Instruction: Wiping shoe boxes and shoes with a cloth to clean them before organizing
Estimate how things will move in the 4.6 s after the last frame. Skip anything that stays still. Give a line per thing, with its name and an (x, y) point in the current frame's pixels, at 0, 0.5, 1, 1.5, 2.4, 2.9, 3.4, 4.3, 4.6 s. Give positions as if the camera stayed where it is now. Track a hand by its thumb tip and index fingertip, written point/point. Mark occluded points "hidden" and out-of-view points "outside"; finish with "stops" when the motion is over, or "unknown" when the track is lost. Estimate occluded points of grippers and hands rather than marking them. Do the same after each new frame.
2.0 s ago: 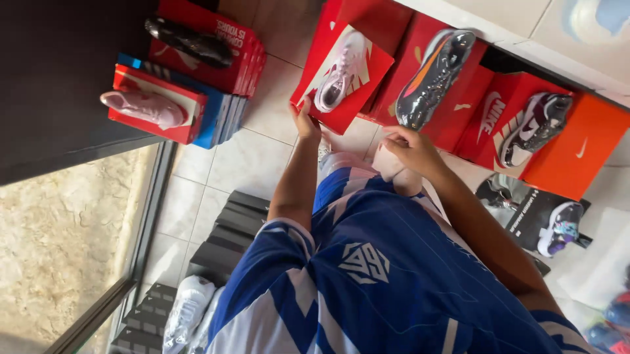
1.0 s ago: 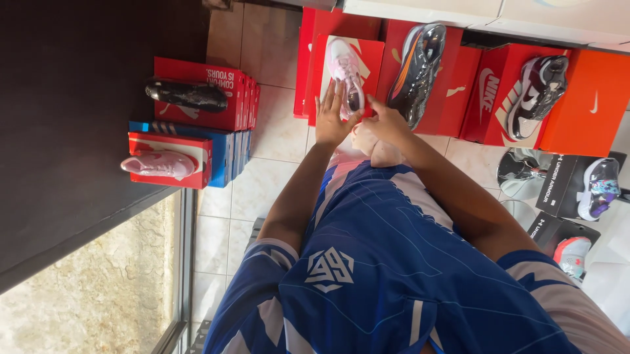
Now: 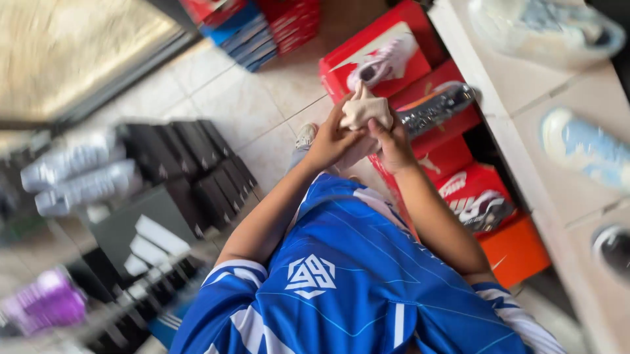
pale pink cloth: (364, 113) (267, 229) (216, 316) outside (175, 344) (174, 330) (161, 336) (212, 300) (213, 310)
left hand: (368, 134)/(354, 92) (268, 238)/(250, 229) (235, 312)/(229, 308) (239, 324)/(240, 320) (216, 328)/(221, 326) (207, 332)/(213, 329) (211, 335)/(213, 330) (214, 332)/(217, 328) (218, 333)/(221, 329)
right hand: (369, 116)/(373, 99) (269, 243)/(259, 223) (216, 315)/(209, 309) outside (167, 350)/(163, 344) (161, 335)/(164, 326) (174, 341)/(160, 340) (207, 305)/(204, 294) (206, 314)/(214, 304)

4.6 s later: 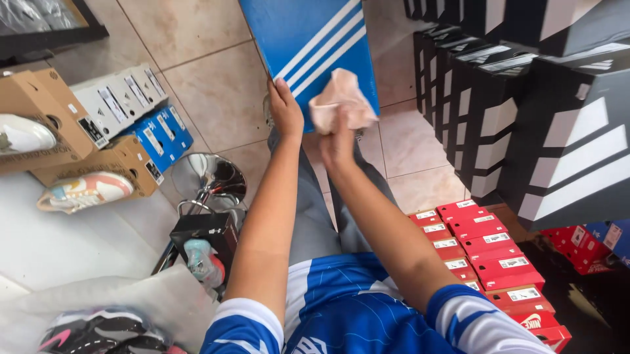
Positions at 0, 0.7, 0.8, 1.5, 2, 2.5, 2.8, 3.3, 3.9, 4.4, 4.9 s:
pale pink cloth: (342, 101) (268, 105) (281, 79) (310, 131) (303, 131) (275, 125) (228, 77) (241, 46) (407, 138) (369, 141) (399, 275)
blue Adidas shoe box: (313, 51) (329, 49) (331, 51) (333, 48) (312, 55) (267, 68) (265, 64) (262, 56) (317, 49) (319, 51) (394, 143)
left hand: (279, 79)/(273, 71) (269, 111)/(261, 101) (275, 85)/(284, 73) (300, 122)/(303, 115) (306, 140)/(285, 123) (198, 134)/(178, 101) (195, 113)/(173, 87) (193, 116)/(176, 92) (289, 64)/(241, 25) (287, 53)/(277, 42) (349, 134)/(330, 93)
right hand: (347, 100)/(345, 95) (360, 100)/(375, 84) (345, 87)/(405, 29) (346, 77)/(389, 27) (326, 153)/(352, 77) (287, 115)/(291, 100) (238, 116)/(218, 81) (246, 80)/(234, 49) (433, 115)/(418, 113) (368, 107)/(371, 85) (444, 262)/(418, 213)

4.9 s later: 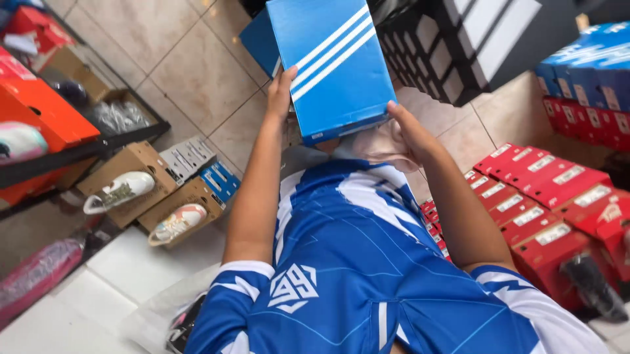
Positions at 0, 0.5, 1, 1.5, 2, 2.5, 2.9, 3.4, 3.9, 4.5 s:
pale pink cloth: (376, 146) (439, 203) (533, 252) (599, 241) (605, 112) (512, 76) (501, 66) (516, 54) (609, 44) outside
blue Adidas shoe box: (330, 61) (446, 74) (609, 175) outside outside (565, 21) (548, 34) (543, 42) (598, 6) (598, 6)
left hand: (301, 65)/(290, 60) (401, 57)/(402, 47) (585, 227)/(565, 140) outside outside (554, 6)/outside (545, 20)/(541, 10) (528, 26)/(522, 24) (601, 37)/(586, 38) (622, 65)/(616, 48)
right hand: (377, 99)/(378, 108) (500, 184)/(454, 149) (597, 239)/(569, 221) outside/(618, 207) outside/(616, 98) (530, 63)/(524, 66) (517, 64)/(507, 59) (532, 56)/(523, 50) (624, 44)/(617, 41) outside

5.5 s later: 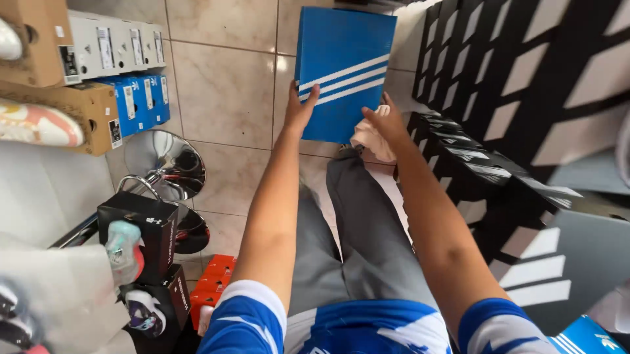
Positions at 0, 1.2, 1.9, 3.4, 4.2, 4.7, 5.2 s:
pale pink cloth: (372, 136) outside (583, 350) outside (578, 342) (573, 318) (570, 333)
blue Adidas shoe box: (343, 77) (564, 326) (583, 311) (563, 308) (558, 294) (560, 287) (570, 299)
left hand: (325, 80)/(295, 78) (559, 330)/(514, 267) (560, 302)/(562, 267) (553, 304)/(542, 261) (529, 276)/(534, 247) (534, 264)/(539, 240) (546, 280)/(549, 250)
right hand: (361, 111)/(385, 94) outside outside/(562, 344) outside (519, 347)/(544, 326) (516, 323)/(539, 296) (512, 339)/(542, 327)

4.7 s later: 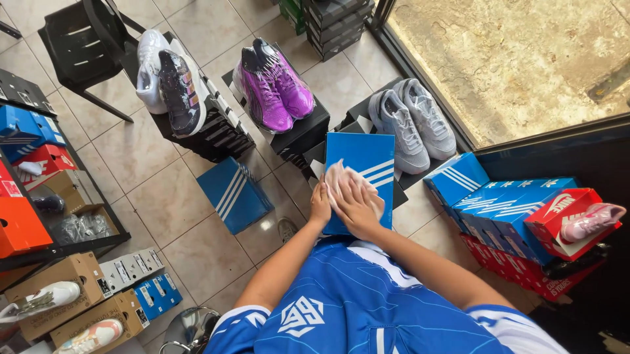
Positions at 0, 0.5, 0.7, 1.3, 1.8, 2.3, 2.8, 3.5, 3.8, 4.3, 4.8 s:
pale pink cloth: (349, 187) (360, 193) (390, 152) (384, 239) (338, 258) (314, 189) (334, 166) (332, 163) (328, 223) (374, 190) (399, 185)
left hand: (322, 183)/(324, 174) (323, 184)/(323, 173) (327, 184)/(323, 173) (328, 181)/(324, 171) (329, 184)/(319, 169) (310, 180)/(302, 167) (324, 158)/(324, 154) (323, 157)/(327, 155) (336, 217)/(329, 206) (371, 188)/(376, 168) (365, 188)/(346, 166)
right hand: (333, 210)/(327, 192) (351, 220)/(343, 202) (380, 156)/(397, 139) (404, 229)/(387, 222) (351, 245)/(334, 248) (356, 194)/(390, 166) (360, 201)/(393, 168) (359, 201)/(392, 166) (360, 201)/(392, 169) (360, 205)/(369, 172) (395, 199)/(393, 189)

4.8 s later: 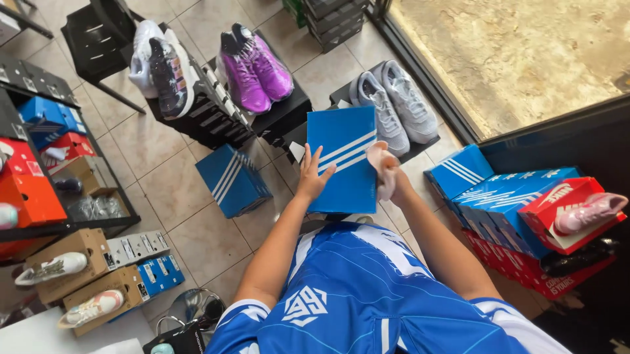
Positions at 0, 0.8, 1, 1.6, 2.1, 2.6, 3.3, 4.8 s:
pale pink cloth: (382, 169) (271, 137) (289, 163) (287, 119) (357, 187) (408, 224) (369, 251) (449, 198)
blue Adidas shoe box: (342, 160) (313, 159) (301, 159) (301, 159) (313, 157) (338, 160) (340, 165) (459, 189)
left hand: (337, 167)/(322, 146) (252, 152)/(256, 139) (243, 152)/(248, 139) (244, 153)/(248, 138) (272, 155)/(283, 137) (322, 174)/(296, 152) (319, 183)/(311, 170) (454, 173)/(450, 170)
right hand: (377, 183)/(376, 174) (268, 149)/(267, 139) (294, 174)/(297, 170) (288, 128)/(288, 117) (359, 192)/(357, 188) (401, 196)/(400, 195) (356, 226)/(365, 205) (452, 195)/(444, 194)

